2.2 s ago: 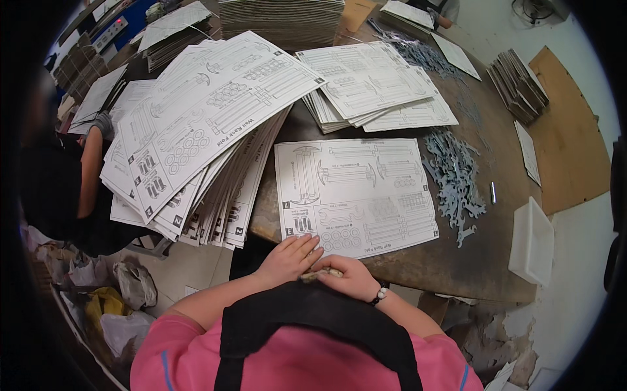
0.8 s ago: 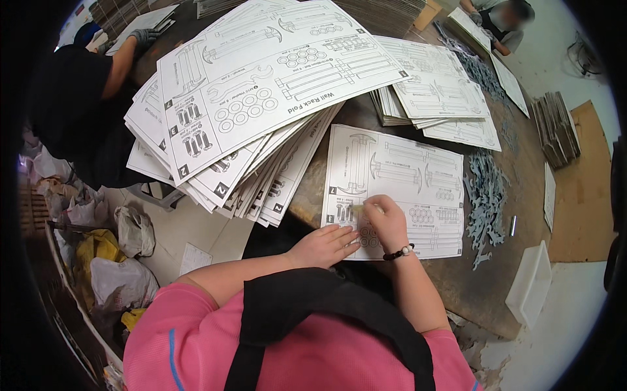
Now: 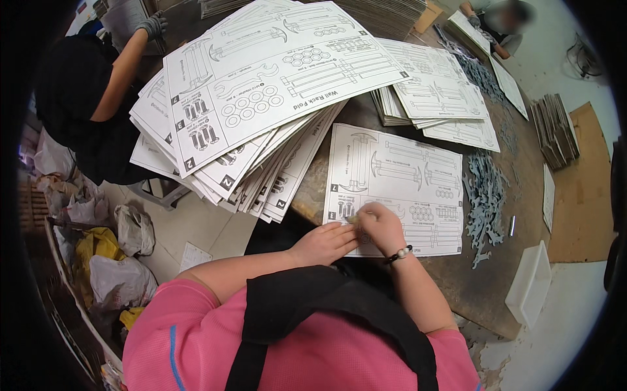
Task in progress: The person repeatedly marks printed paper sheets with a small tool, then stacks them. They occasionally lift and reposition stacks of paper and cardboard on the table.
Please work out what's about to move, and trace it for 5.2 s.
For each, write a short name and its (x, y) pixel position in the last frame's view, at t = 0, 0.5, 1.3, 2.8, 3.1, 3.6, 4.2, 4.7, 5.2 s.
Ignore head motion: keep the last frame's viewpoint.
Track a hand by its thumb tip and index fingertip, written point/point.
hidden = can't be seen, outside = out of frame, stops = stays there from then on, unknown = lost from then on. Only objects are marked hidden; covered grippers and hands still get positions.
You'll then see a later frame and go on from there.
small tape-wrapped pointed tool: (356, 219) (364, 222) (365, 235) (361, 243) (352, 241) (376, 238) (383, 269) (390, 301) (381, 291)
printed cardboard sheet: (396, 192) (396, 192) (396, 195) (393, 187) (395, 187) (396, 187) (395, 184) (431, 180) (245, 74)
left hand: (340, 254)/(353, 243) (341, 253)/(357, 239) (323, 245)/(320, 247) (333, 243)/(330, 249) (334, 242)/(330, 250) (328, 235)/(329, 248) (337, 241)/(337, 247) (344, 260)/(340, 260) (219, 176)/(235, 184)
right hand: (357, 217)/(357, 215) (370, 216)/(368, 215) (363, 232)/(362, 228) (366, 239)/(365, 236) (356, 243)/(360, 244) (377, 238)/(375, 237) (368, 254)/(368, 251) (375, 291)/(369, 288) (367, 280)/(361, 281)

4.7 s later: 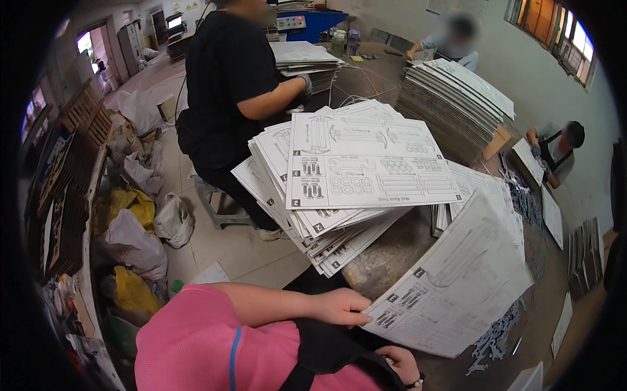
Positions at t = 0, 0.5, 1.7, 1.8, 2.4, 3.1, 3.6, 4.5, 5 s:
small tape-wrapped pointed tool: (390, 361) (384, 352) (412, 301) stops
printed cardboard sheet: (455, 283) (352, 160) (337, 167) (336, 164) (382, 179) (367, 196) (367, 209) (349, 210) (339, 211)
thick stack of printed cardboard sheets: (348, 181) (348, 181) (342, 183) (342, 180) (362, 163) (371, 169) (372, 168) (356, 165) (347, 164)
left hand: (369, 319)/(364, 320) (311, 221)/(318, 231) (256, 196)/(278, 192) (258, 196)/(277, 193) (273, 173)/(271, 152) unknown
right hand: (379, 356)/(373, 354) (375, 348)/(369, 347) (368, 205)/(379, 176) (349, 184)/(360, 154) (340, 208)/(372, 170) (356, 221)/(385, 190) (342, 242)/(358, 218) (348, 138)/(366, 92) (370, 116)/(374, 103)

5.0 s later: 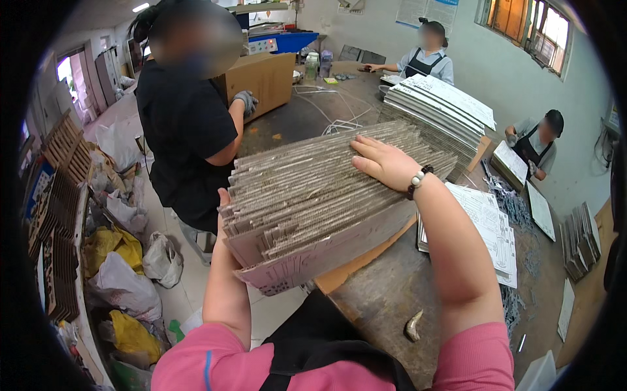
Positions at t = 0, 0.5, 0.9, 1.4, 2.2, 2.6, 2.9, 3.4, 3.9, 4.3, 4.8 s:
small tape-wrapped pointed tool: (413, 326) (413, 326) (413, 326) (413, 326) hidden hidden hidden hidden (414, 325) (412, 321) (442, 361)
printed cardboard sheet: (328, 250) hidden hidden hidden hidden (310, 182) (299, 173) (290, 177) (301, 163) stops
thick stack of printed cardboard sheets: (331, 202) (353, 252) (350, 227) (343, 221) (345, 228) (304, 184) (299, 184) (293, 189) (302, 177) stops
thinner stack of printed cardboard sheets: (484, 231) (484, 231) (484, 231) (484, 231) (484, 231) (484, 231) (484, 231) (484, 231) (484, 231) (484, 231) (489, 245)
printed cardboard sheet: (480, 223) (480, 223) (480, 223) (480, 223) (480, 223) (480, 223) (480, 223) (480, 223) (480, 223) (480, 223) (514, 249)
right hand: (353, 162)/(356, 142) (491, 173)/(469, 160) (470, 150)/(442, 142) (436, 136)/(408, 139) (329, 301)/(326, 281) (307, 247)/(303, 215) (298, 214)/(292, 189) (342, 266)/(342, 244) (407, 340)/(423, 325) (402, 330)/(412, 330) (427, 373)/(429, 365)

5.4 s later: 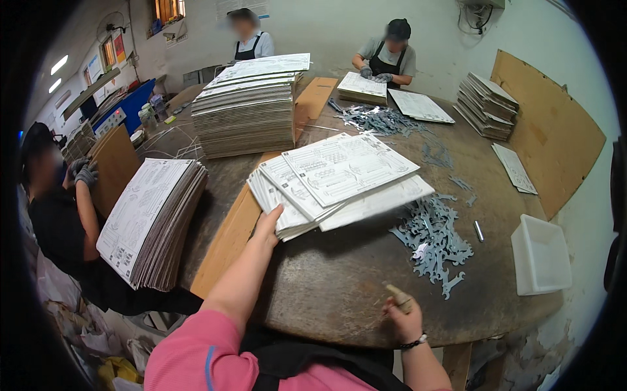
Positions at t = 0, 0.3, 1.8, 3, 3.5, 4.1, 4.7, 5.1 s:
small tape-wrapped pointed tool: (400, 297) (453, 251) (451, 224) hidden (410, 299) (390, 293) (380, 350) (392, 341)
thinner stack of printed cardboard sheets: (335, 186) (306, 236) (313, 248) (327, 256) (326, 278) (323, 264) (374, 278) (380, 275)
printed cardboard sheet: (348, 167) (321, 212) (311, 272) (326, 251) (327, 272) (325, 254) (384, 274) (387, 272)
left hand: (280, 207)/(280, 204) (220, 263)/(222, 252) (213, 259)/(195, 215) (330, 156)/(330, 133) (264, 277)/(262, 264) (272, 271)/(267, 259) (334, 242)/(346, 224) (323, 237)/(321, 211)
right hand: (388, 306)/(389, 300) (445, 258)/(447, 242) (448, 237)/(433, 223) (391, 348)/(389, 341) (404, 305)/(403, 296) (379, 302)/(380, 285) (369, 358)/(383, 339) (381, 352)/(388, 335)

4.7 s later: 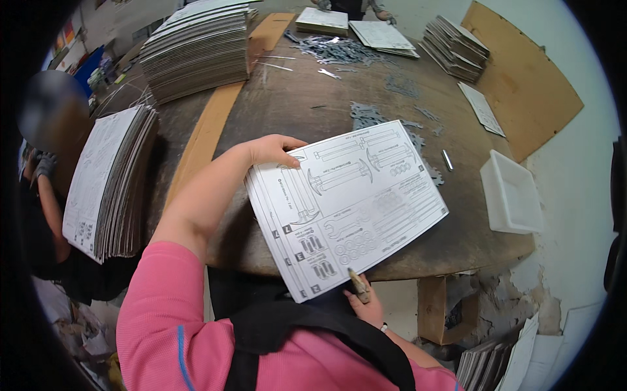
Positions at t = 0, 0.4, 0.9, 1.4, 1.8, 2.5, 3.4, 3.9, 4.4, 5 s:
small tape-wrapped pointed tool: (359, 284) (370, 273) (318, 236) (317, 221) (315, 223) (325, 220) (323, 236) (329, 233) (324, 242) (329, 245)
left hand: (296, 168)/(307, 148) (283, 163)/(279, 135) (296, 258)/(278, 218) (299, 262)/(283, 222) stops
right hand: (349, 295)/(360, 273) (361, 286)/(366, 267) (315, 243)/(317, 230) (320, 215)/(321, 216) (319, 216)/(321, 217) (327, 213)/(330, 214) (326, 226)/(328, 229) (333, 225)/(334, 226) (324, 238)/(328, 238) (331, 239)/(334, 237)

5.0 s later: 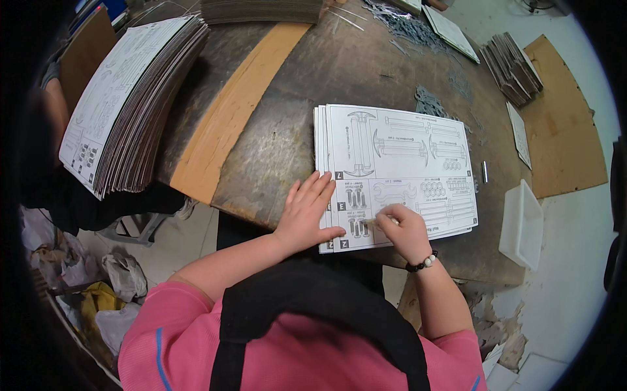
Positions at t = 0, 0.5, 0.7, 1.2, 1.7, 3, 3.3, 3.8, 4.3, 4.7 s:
small tape-wrapped pointed tool: (375, 223) (375, 228) (374, 238) (380, 238) (366, 238) (394, 234) (400, 240) (384, 231) (353, 196) (363, 190)
printed cardboard sheet: (404, 178) (404, 178) (404, 178) (404, 178) (404, 178) (420, 166) (367, 123) (253, 91) stops
right hand: (380, 218)/(381, 216) (379, 225)/(379, 222) (377, 232)/(377, 230) (384, 234)/(385, 231) (368, 240)/(372, 241) (400, 233)/(399, 231) (407, 240)/(405, 235) (391, 230)/(388, 225) (361, 189)/(359, 192) (364, 185)/(364, 186)

